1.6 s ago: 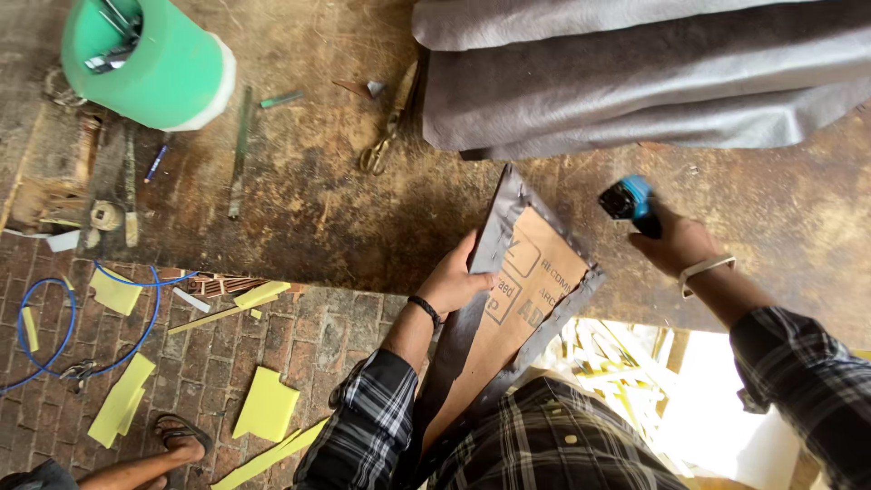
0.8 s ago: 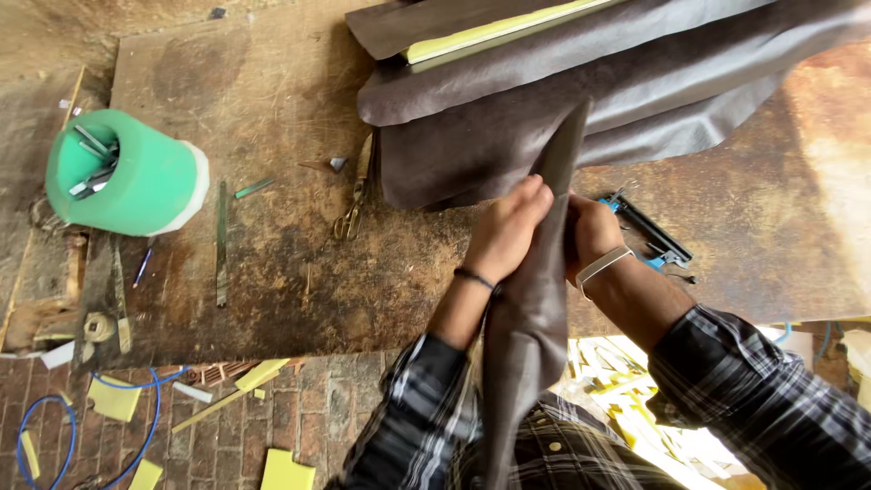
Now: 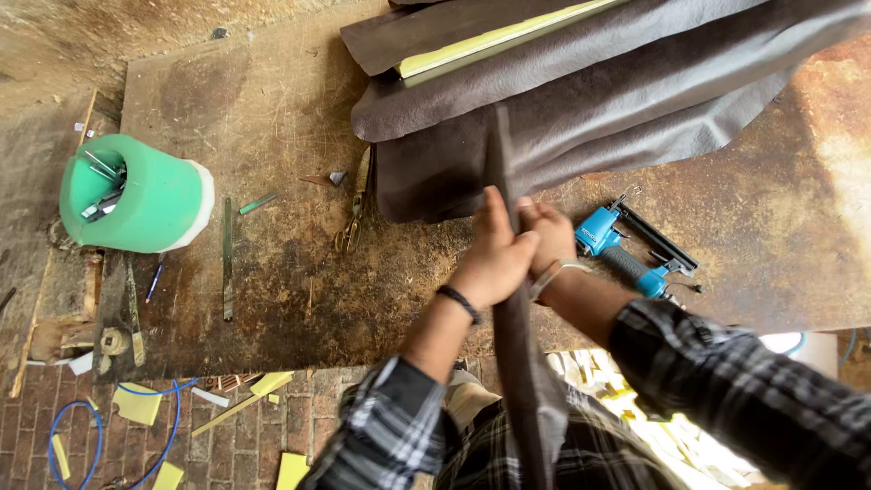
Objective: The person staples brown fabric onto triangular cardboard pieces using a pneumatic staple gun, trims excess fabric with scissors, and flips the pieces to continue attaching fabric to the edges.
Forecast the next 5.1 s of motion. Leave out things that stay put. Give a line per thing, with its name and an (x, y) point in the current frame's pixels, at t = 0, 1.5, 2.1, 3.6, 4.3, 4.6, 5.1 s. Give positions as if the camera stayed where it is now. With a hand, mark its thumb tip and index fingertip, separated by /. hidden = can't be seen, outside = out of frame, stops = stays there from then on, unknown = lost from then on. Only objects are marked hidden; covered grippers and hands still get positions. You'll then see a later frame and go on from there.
blue pneumatic staple gun: (630, 253) (441, 345) (505, 279) (517, 247) (487, 384) (469, 402) (494, 385)
triangular panel covered in dark brown fabric: (517, 299) (460, 406) (456, 369) (464, 338) (478, 296) (461, 308) (475, 300)
left hand: (531, 236)/(485, 187) (454, 370)/(441, 320) (366, 389)/(407, 356) (426, 408)/(434, 373) (453, 394)/(458, 358) (391, 389)/(438, 365) (395, 382)/(452, 366)
right hand: (509, 218)/(514, 207) (468, 357)/(481, 353) (520, 299)/(511, 255) (541, 275)/(548, 222) (517, 407)/(531, 403) (501, 424)/(518, 419) (525, 414)/(538, 403)

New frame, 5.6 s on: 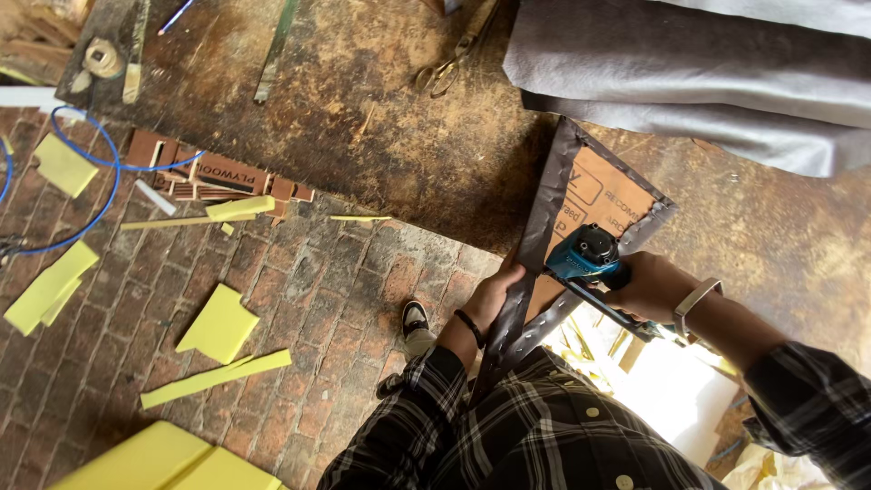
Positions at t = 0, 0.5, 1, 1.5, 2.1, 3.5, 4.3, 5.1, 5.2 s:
blue pneumatic staple gun: (596, 269) (573, 249) (566, 265) (593, 231) (703, 203) (647, 262) stops
triangular panel covered in dark brown fabric: (582, 231) (573, 227) (579, 225) (567, 246) (563, 221) (459, 221) (366, 403) outside outside
left hand: (519, 267)/(533, 265) (537, 291)/(528, 249) (517, 333)/(514, 268) (523, 327)/(518, 273) (476, 358)/(488, 287) (386, 389)/(354, 360) outside outside outside
right hand: (611, 301)/(615, 293) (584, 270)/(584, 264) (586, 293)/(589, 290) (604, 256)/(612, 257) (692, 236)/(714, 197) (532, 193)/(526, 190) (345, 405)/(312, 369) (437, 457)/(428, 444) (440, 453)/(430, 438)

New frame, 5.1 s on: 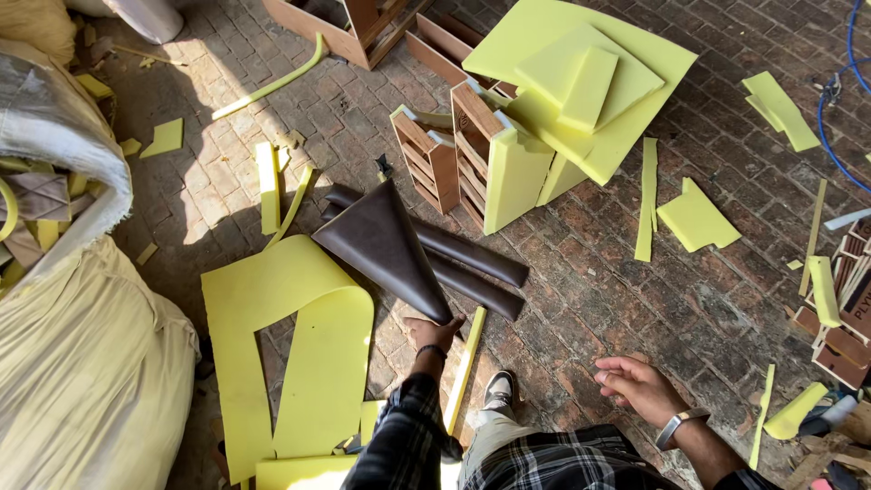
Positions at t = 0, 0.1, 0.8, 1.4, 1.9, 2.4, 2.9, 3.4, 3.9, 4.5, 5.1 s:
left hand: (463, 318)/(401, 317) (465, 314)/(449, 323) (503, 307)/(498, 302) (656, 340)/(650, 334) (803, 489)/(796, 484) outside outside outside outside outside outside
right hand: (601, 376)/(599, 367) (603, 381)/(601, 371) (627, 374)/(624, 365) (708, 482)/(699, 473) outside outside outside outside outside outside outside

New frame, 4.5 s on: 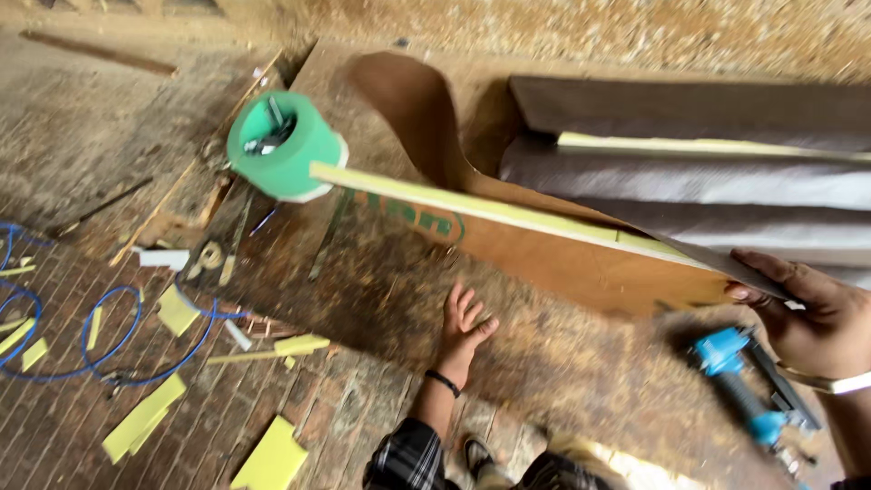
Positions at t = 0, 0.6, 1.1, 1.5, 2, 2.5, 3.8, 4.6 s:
triangular board with green logo and brown fabric backing: (558, 245) (525, 376) (527, 380) (519, 370) (512, 362) (518, 363) (509, 358) (504, 366)
left hand: (491, 320)/(459, 286) (374, 342)/(384, 329) (362, 338)/(355, 333) (432, 334)/(423, 337) (435, 347)/(429, 345) (438, 345)/(430, 341) (442, 345)/(414, 342) (353, 300)/(338, 294)
right hand: (736, 286)/(742, 262) (634, 361)/(630, 352) (615, 348)/(620, 334) (588, 403)/(602, 392) (582, 405)/(596, 390) (586, 407)/(594, 393) (574, 405)/(588, 396) (596, 372)/(607, 372)

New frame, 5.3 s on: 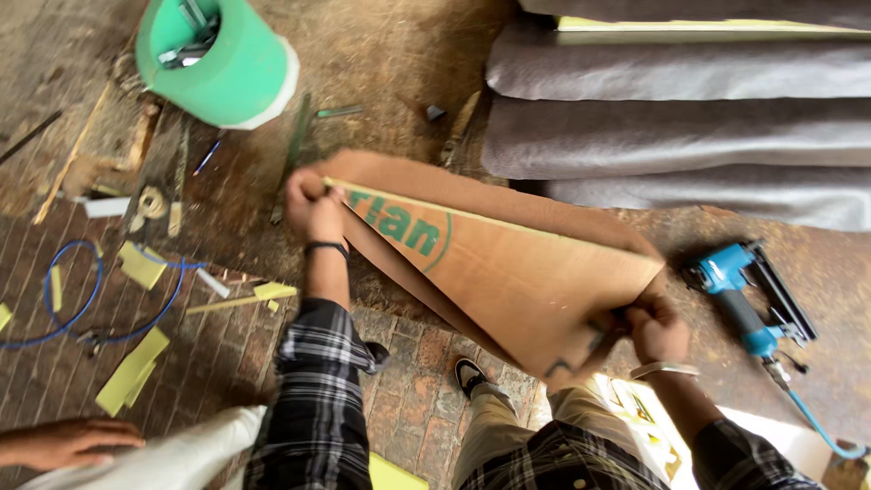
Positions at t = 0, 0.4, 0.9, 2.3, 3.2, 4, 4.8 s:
triangular board with green logo and brown fabric backing: (504, 272) (539, 235) (460, 275) (439, 268) (444, 269) (435, 270) (437, 267)
left hand: (338, 194)/(313, 173) (658, 73)/(686, 15) (654, 320)/(677, 305) (577, 282)/(560, 292) (592, 325)/(594, 308) (589, 309)/(603, 280) (602, 313)/(608, 297)
right hand: (633, 314)/(633, 306) (502, 355)/(496, 354) (568, 403)/(558, 394) (618, 341)/(613, 346) (614, 339)/(611, 337) (616, 331)/(620, 329) (564, 351)/(604, 315)

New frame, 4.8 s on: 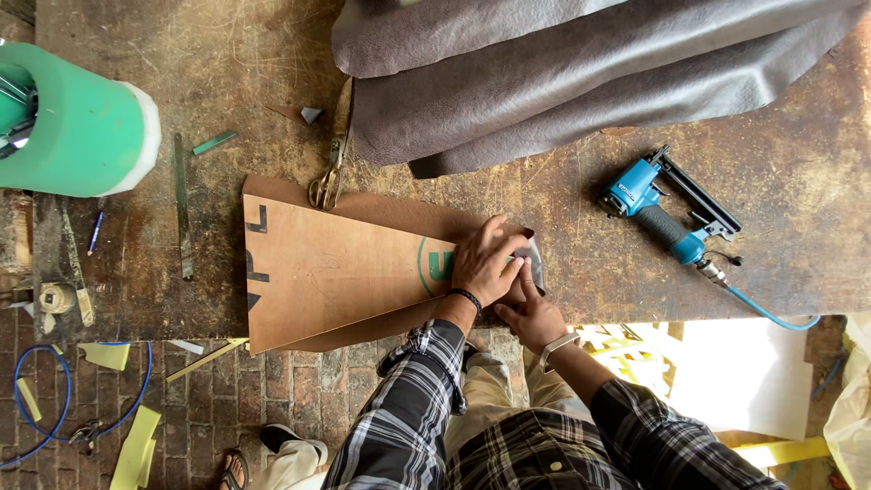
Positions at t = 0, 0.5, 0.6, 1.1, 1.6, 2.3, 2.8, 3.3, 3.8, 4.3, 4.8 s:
blue pneumatic staple gun: (667, 211) (667, 211) (671, 206) (575, 311) (549, 313) (563, 301) (307, 281) (192, 279) (194, 265) (198, 268) (176, 281)
triangular board with green logo and brown fabric backing: (354, 269) (352, 272) (354, 270) (352, 272) (347, 271) (361, 283) (358, 270) (379, 256) (375, 245) (371, 248) (366, 260)
left hand: (523, 263)/(525, 245) (530, 276)/(527, 262) (529, 279)/(530, 264) (526, 274)/(530, 256) (521, 280)/(529, 258) (474, 254)/(470, 232) (290, 265)/(265, 259) (270, 253)/(262, 254) (260, 228)/(247, 230) (310, 266)/(297, 250) (323, 275)/(309, 265)
right hand: (503, 309)/(533, 263) (626, 257)/(651, 225) (630, 249)/(684, 197) (570, 317)/(581, 321) (554, 318)/(565, 326) (580, 303)/(594, 307) (413, 289)/(435, 278) (328, 272)/(341, 257) (335, 266)/(349, 255) (335, 266)/(349, 251) (313, 261)/(324, 255)

